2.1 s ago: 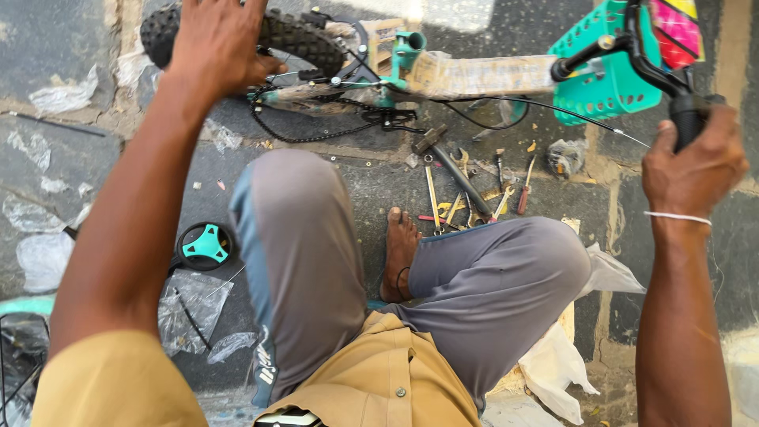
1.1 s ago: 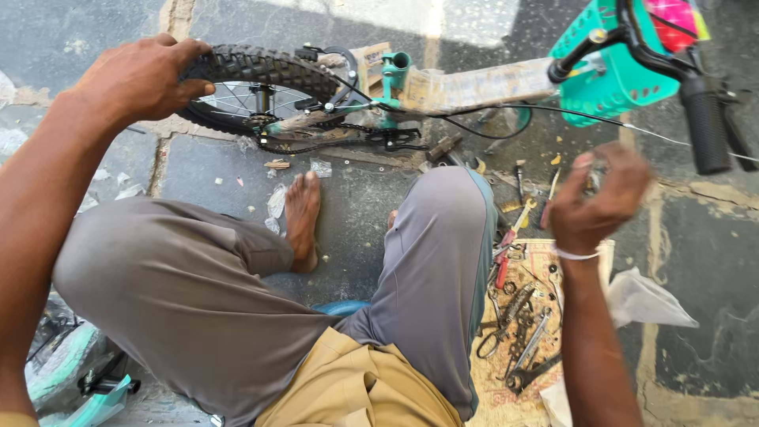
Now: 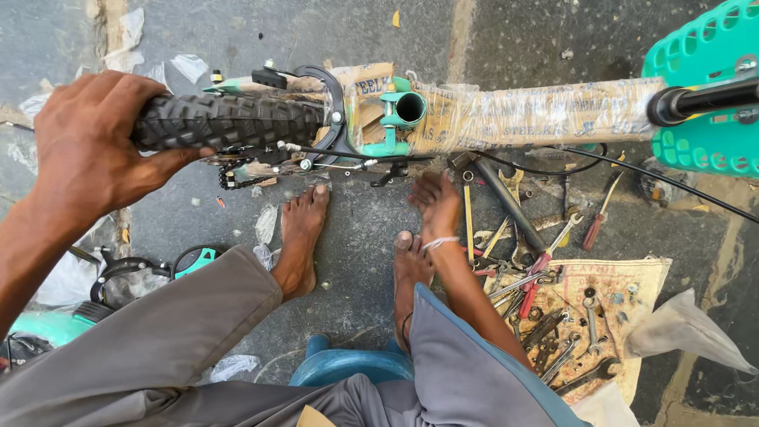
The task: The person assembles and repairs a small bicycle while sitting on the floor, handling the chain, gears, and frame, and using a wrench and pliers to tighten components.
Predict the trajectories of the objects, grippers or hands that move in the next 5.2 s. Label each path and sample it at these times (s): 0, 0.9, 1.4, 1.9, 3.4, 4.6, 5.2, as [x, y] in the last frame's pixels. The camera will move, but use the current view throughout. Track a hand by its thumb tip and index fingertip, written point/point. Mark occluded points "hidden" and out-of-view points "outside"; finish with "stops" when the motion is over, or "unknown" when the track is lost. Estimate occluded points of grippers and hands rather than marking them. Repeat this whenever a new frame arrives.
small teal bicycle with wrapped frame: [436, 119] [434, 124] [430, 123] [431, 125] [415, 134] [415, 134] [421, 121]
black bicycle chain: [320, 170] [335, 168] [325, 177] [324, 180] [308, 186] [367, 207] [344, 192]
left hand: [202, 154]/[159, 103] [206, 157]/[164, 104] [202, 146]/[154, 104] [198, 154]/[159, 94] [362, 167]/[363, 164] [353, 186]/[341, 189] [326, 184]/[328, 202]
right hand: [447, 173]/[427, 172] [433, 165]/[435, 156] [434, 172]/[438, 154] [426, 167]/[428, 158] [422, 172]/[420, 167] [390, 210]/[391, 203] [471, 122]/[477, 95]

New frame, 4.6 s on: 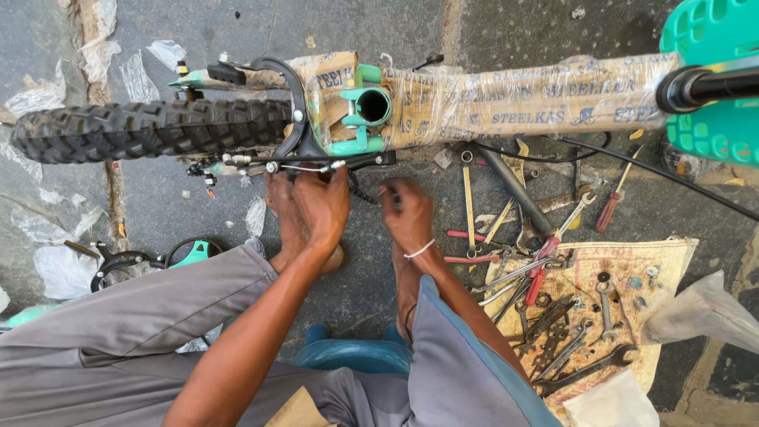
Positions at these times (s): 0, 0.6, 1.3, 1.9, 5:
small teal bicycle with wrapped frame: [403, 109] [405, 89] [413, 96] [413, 89] [410, 37]
black bicycle chain: [356, 187] [334, 172] [306, 181] stops
pliers with pink handles: [489, 248] [489, 248] [489, 248] [489, 248] [624, 315]
left hand: [341, 165]/[330, 168] [315, 164]/[319, 183] [180, 146]/[171, 138] [116, 81]/[110, 114] [112, 51]/[119, 52]
right hand: [382, 189]/[383, 182] [459, 87]/[465, 54] [461, 175]/[462, 166] [430, 161]/[431, 129] [620, 307]/[613, 305]

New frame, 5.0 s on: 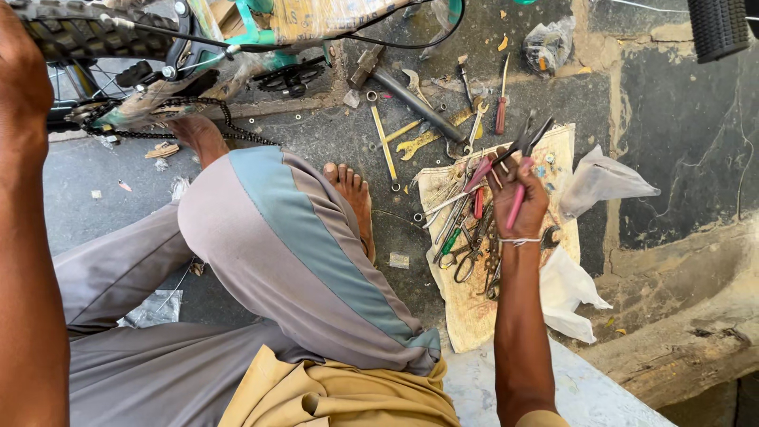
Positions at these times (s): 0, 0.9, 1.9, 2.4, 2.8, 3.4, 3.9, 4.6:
small teal bicycle with wrapped frame: [296, 19] [283, 22] [287, 14] [281, 20] stops
pliers with pink handles: [519, 166] [356, 93] [344, 95] [337, 91] [343, 88] [347, 94] [357, 93] [342, 106]
left hand: [17, 48]/[23, 54] outside outside outside outside outside outside outside
right hand: [521, 172]/[517, 174] [359, 128]/[374, 85] [369, 119]/[366, 81] [362, 122]/[355, 90] [357, 120]/[362, 81] [364, 111]/[362, 80] [353, 113]/[368, 95] [355, 123]/[361, 101]

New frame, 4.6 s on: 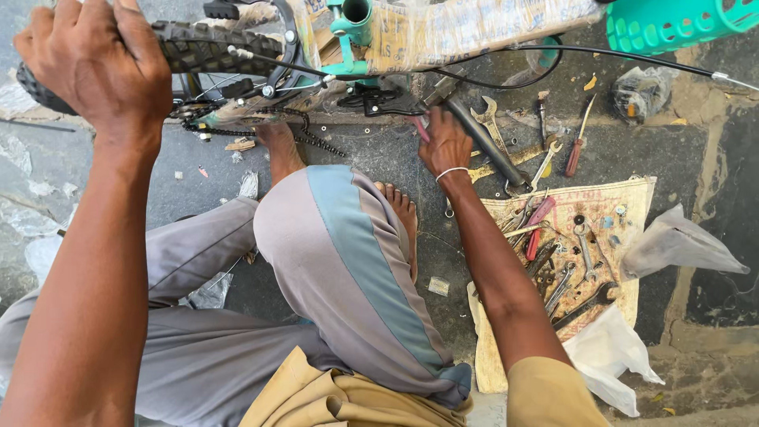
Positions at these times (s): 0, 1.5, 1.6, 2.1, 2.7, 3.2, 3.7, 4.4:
small teal bicycle with wrapped frame: [384, 38] [382, 34] [381, 33] [378, 27] [378, 27] [379, 38] [382, 47] [407, 32]
pliers with pink handles: [417, 119] [379, 134] [394, 136] [429, 164] [423, 181] [421, 168] [403, 126] [402, 135]
left hand: [120, 26]/[123, 25] [112, 26]/[118, 26] [113, 23]/[118, 15] [208, 78]/[179, 57] [358, 121]/[363, 112] [368, 106]/[363, 94] [362, 102]/[363, 83] [360, 104]/[360, 89]
right hand: [424, 135]/[435, 115] [393, 159]/[402, 131] [386, 156]/[400, 132] [407, 193]/[431, 182] [408, 203]/[432, 196] [415, 211]/[429, 173] [405, 177]/[411, 126] [400, 180]/[403, 133]

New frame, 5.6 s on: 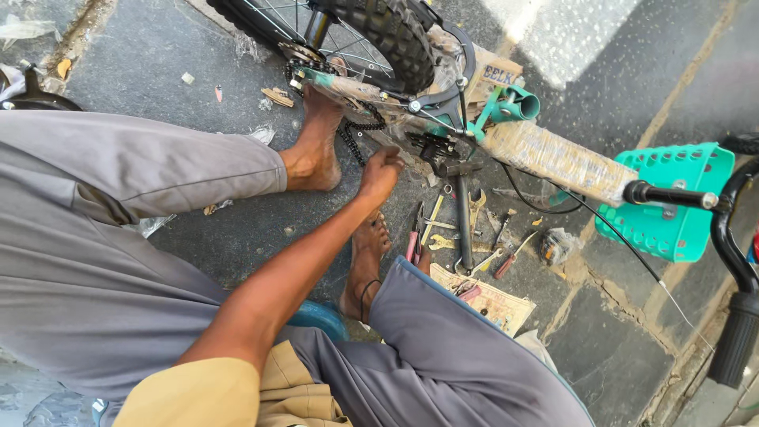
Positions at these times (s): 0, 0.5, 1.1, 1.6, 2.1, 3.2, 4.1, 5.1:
small teal bicycle with wrapped frame: [503, 140] [490, 148] [490, 154] [488, 143] [494, 145] hidden [497, 124] [491, 128]
pliers with pink handles: [419, 232] [408, 231] [408, 225] stops
left hand: [398, 165]/[400, 149] [412, 155]/[414, 157] [411, 159]/[402, 158] [405, 146]/[404, 142] [404, 157]/[407, 155] unknown
right hand: [405, 253]/[428, 239] [397, 255]/[415, 246] [405, 242]/[422, 236] [500, 131]/[508, 109] [503, 132]/[515, 106] [362, 166]/[393, 141] [362, 169]/[399, 146] [370, 148]/[375, 145]

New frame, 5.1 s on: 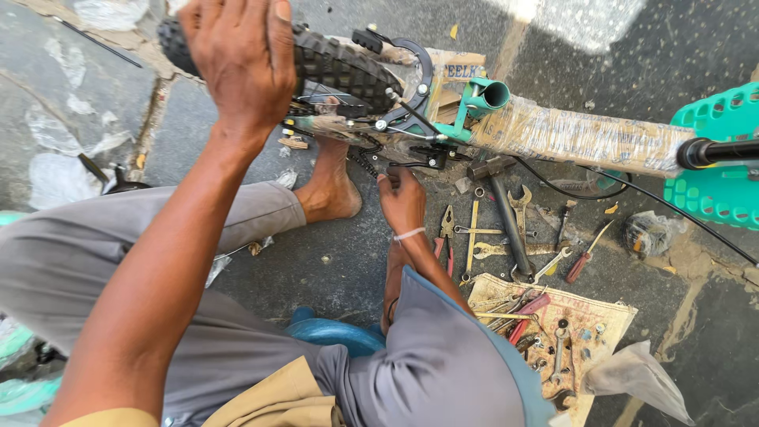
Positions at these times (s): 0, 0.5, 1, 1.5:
small teal bicycle with wrapped frame: [493, 126] [513, 134] stops
black bicycle chain: [368, 164] [362, 174] [358, 191] [358, 181]
left hand: [273, 12]/outside [266, 137]/[251, 118] [291, 144]/[282, 141] [262, 129]/[258, 120]
right hand: [385, 175]/[392, 170] [385, 152]/[391, 150] [413, 171]/[419, 161] [446, 176]/[454, 164]

